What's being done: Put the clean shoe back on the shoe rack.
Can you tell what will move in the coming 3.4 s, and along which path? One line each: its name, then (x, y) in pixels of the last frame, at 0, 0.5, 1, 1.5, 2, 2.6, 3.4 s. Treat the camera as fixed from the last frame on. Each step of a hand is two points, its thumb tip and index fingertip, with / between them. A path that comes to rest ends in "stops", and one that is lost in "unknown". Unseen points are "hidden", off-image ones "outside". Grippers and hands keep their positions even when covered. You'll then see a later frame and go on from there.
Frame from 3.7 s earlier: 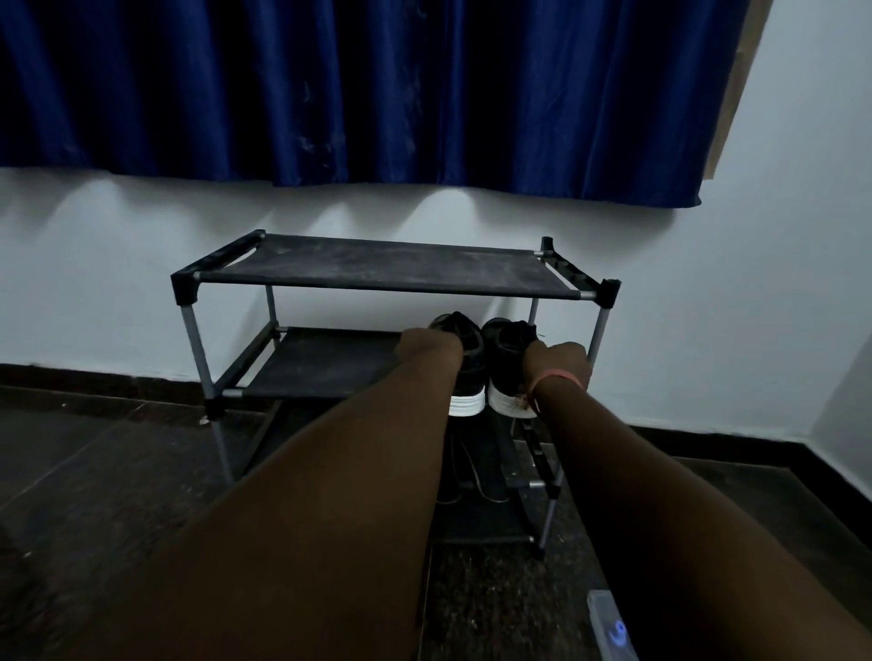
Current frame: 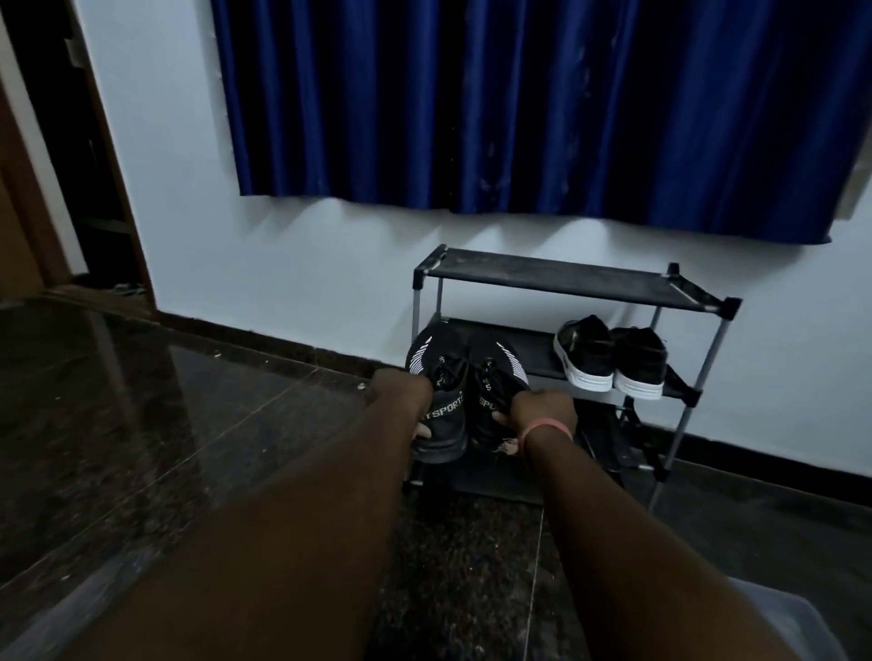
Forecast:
black sport shoe with white lettering: hidden hidden (473, 327) (474, 333) (484, 329) (490, 333) (498, 339)
black sport shoe with white lettering: (496, 393) (520, 355) (512, 330) (511, 342) (510, 334) (523, 347) (523, 347)
right hand: (519, 400)/(517, 398) (535, 365)/(539, 363) (527, 329)/(528, 332) (519, 334)/(521, 341) (526, 329)/(523, 331) (548, 336)/(543, 344) (728, 561)/(719, 566)

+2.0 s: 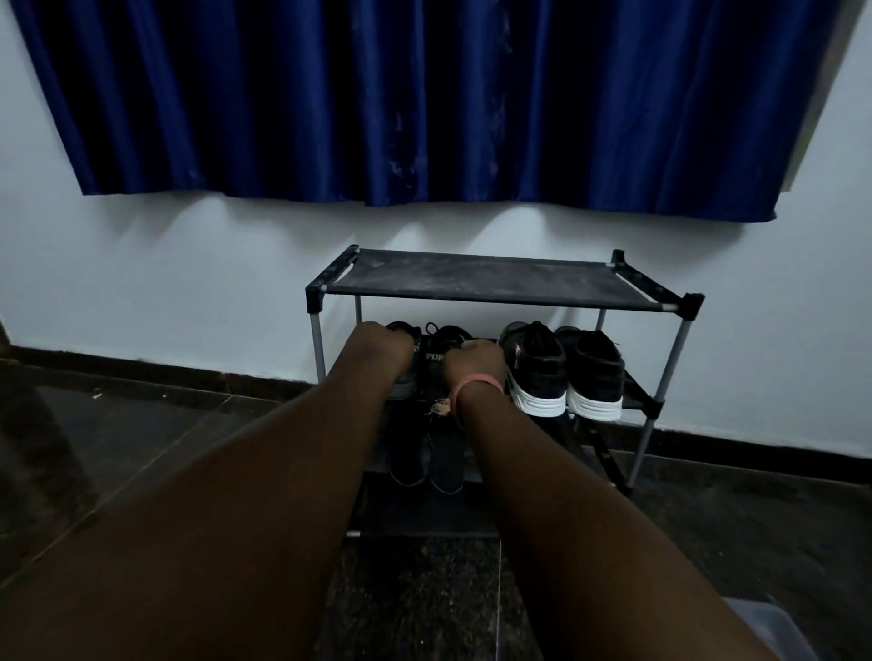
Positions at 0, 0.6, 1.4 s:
black sport shoe with white lettering: (405, 358) (411, 366) (420, 378)
black sport shoe with white lettering: (440, 360) (457, 375) (457, 375)
left hand: (398, 338)/(391, 347) (441, 350)/(440, 363) (649, 625)/(650, 619)
right hand: (457, 356)/(455, 357) (484, 374)/(479, 383) (727, 642)/(714, 644)

